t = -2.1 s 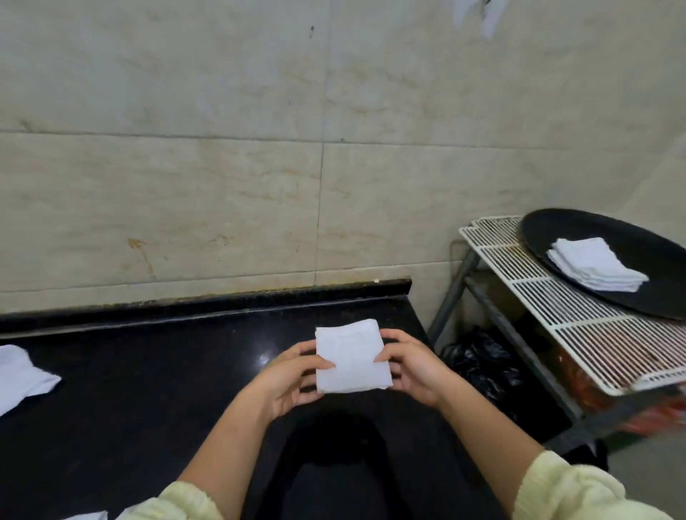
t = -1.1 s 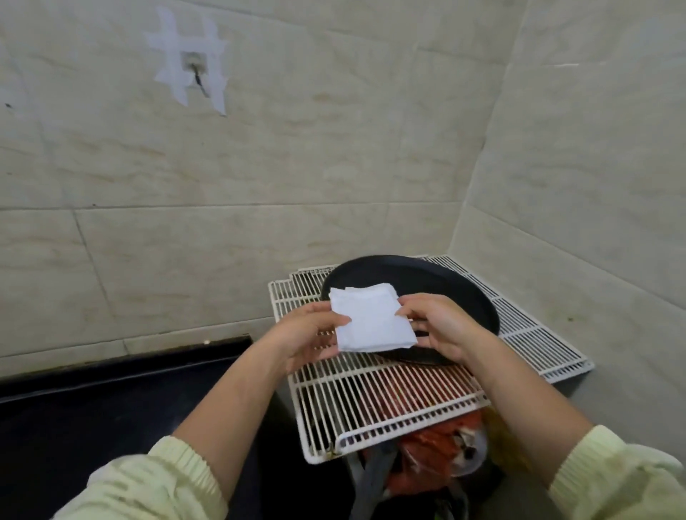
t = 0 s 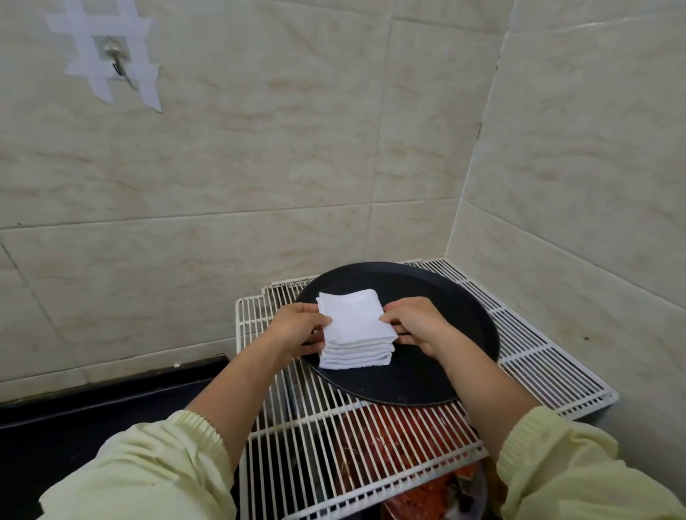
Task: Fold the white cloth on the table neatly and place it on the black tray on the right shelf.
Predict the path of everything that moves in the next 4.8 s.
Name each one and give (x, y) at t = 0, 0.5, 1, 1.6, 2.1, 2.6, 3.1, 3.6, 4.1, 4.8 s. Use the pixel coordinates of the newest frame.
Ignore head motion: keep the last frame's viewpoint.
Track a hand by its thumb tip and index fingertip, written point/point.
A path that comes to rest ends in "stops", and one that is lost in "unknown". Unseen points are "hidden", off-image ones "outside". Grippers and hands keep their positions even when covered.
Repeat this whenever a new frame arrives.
left hand: (330, 320)/(329, 313) (321, 318)/(312, 312) (133, 356)/(132, 350) outside outside outside outside outside outside outside
right hand: (385, 322)/(378, 314) (387, 312)/(386, 304) (194, 349)/(197, 332) outside outside outside outside outside outside outside

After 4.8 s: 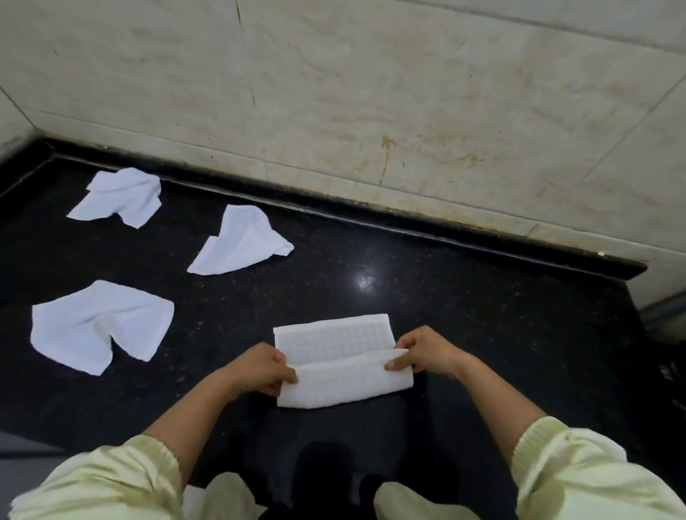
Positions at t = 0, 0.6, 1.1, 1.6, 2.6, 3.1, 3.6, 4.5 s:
white cloth: (341, 361) (338, 345) (335, 344) (335, 347) (332, 351) (329, 350) (300, 352) (299, 356)
left hand: (298, 377)/(277, 372) (285, 333)/(276, 323) (286, 334)/(282, 321) (311, 370)/(293, 336) (292, 368)/(273, 342) (284, 359)/(272, 340) (277, 358)/(271, 338) (282, 346)/(270, 345)
right hand: (386, 367)/(389, 363) (381, 322)/(395, 327) (379, 320)/(382, 306) (371, 362)/(378, 329) (380, 353)/(391, 352) (375, 333)/(378, 330) (300, 341)/(307, 336) (317, 338)/(311, 333)

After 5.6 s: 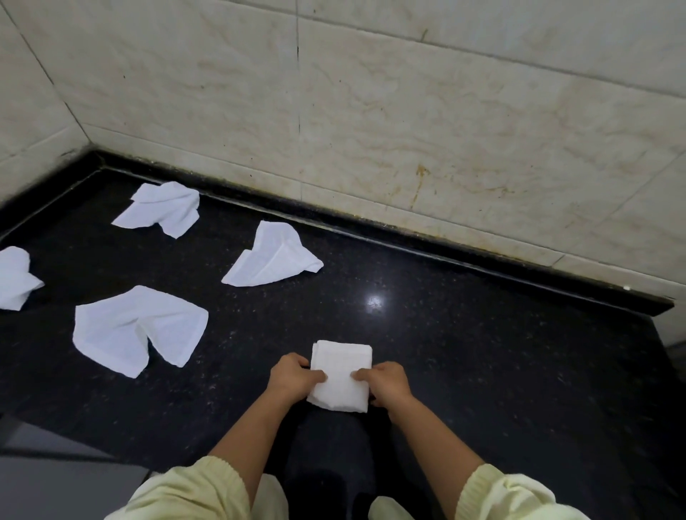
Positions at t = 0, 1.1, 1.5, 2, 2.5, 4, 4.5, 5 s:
white cloth: (341, 375) (534, 419) outside outside outside outside outside hidden
left hand: (324, 374)/(312, 368) (497, 399)/(498, 389) outside outside outside outside outside (545, 417)/(524, 405)
right hand: (354, 375)/(363, 378) (551, 429)/(547, 401) outside outside outside outside outside (595, 415)/(581, 382)

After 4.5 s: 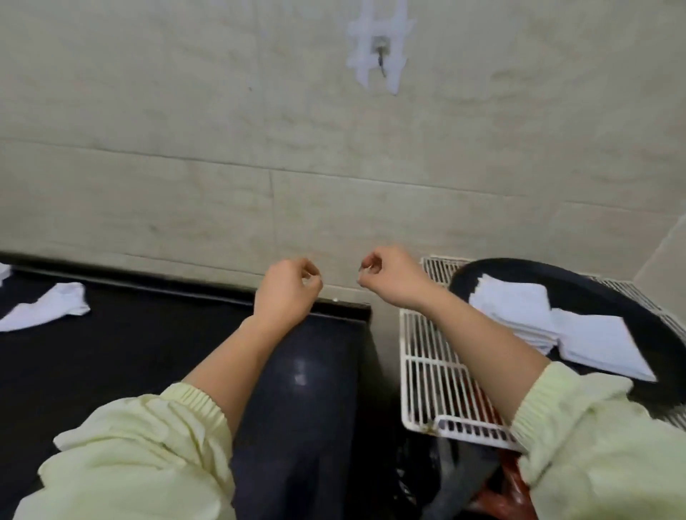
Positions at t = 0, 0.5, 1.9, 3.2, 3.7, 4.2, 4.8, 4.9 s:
white cloth: (48, 307) (48, 307) (39, 309) (53, 303) (41, 331) (42, 397) (68, 395) (69, 396)
left hand: (316, 275)/(318, 276) (28, 350)/(33, 349) (4, 328)/(2, 319) outside outside outside (7, 364)/(7, 374) (10, 363)/(9, 373)
right hand: (360, 277)/(359, 271) (93, 352)/(109, 335) (34, 310)/(36, 295) (62, 270)/(69, 264) (54, 322)/(65, 313) (68, 393)/(77, 389) (113, 364)/(113, 367) (117, 364)/(119, 367)

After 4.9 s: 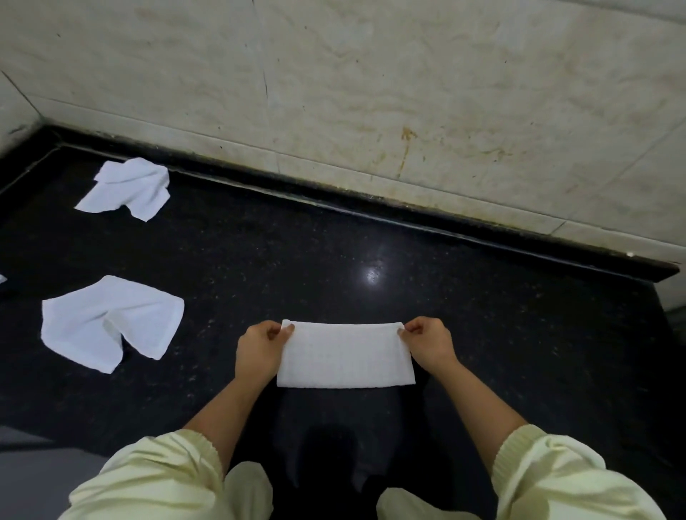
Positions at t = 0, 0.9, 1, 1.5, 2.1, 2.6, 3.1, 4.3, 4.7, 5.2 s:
white cloth: (345, 355) (345, 356) (345, 357) (343, 358) (343, 356) (315, 353) (310, 352) (320, 357) (337, 344) (396, 367)
left hand: (289, 323)/(287, 333) (301, 373)/(288, 353) (301, 376)/(289, 353) (302, 376)/(289, 353) (290, 366)/(286, 350) (285, 361)/(279, 342) (279, 361)/(277, 340) (299, 360)/(294, 363) (323, 347)/(332, 356) (376, 368)/(380, 357)
right hand: (404, 329)/(402, 331) (397, 367)/(411, 349) (397, 366)/(419, 350) (391, 364)/(402, 365) (399, 354)/(404, 351) (328, 339)/(335, 330) (297, 352)/(299, 345) (336, 352)/(336, 347) (342, 334)/(337, 328) (417, 381)/(419, 359)

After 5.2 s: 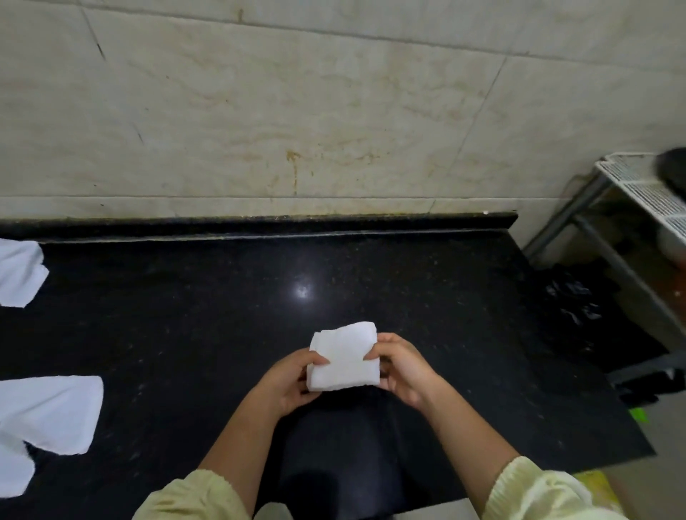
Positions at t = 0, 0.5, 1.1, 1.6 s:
white cloth: (344, 357) (504, 360) outside outside
left hand: (327, 365)/(329, 354) (493, 369)/(478, 341) outside outside
right hand: (365, 361)/(362, 343) (532, 370)/(520, 335) outside outside

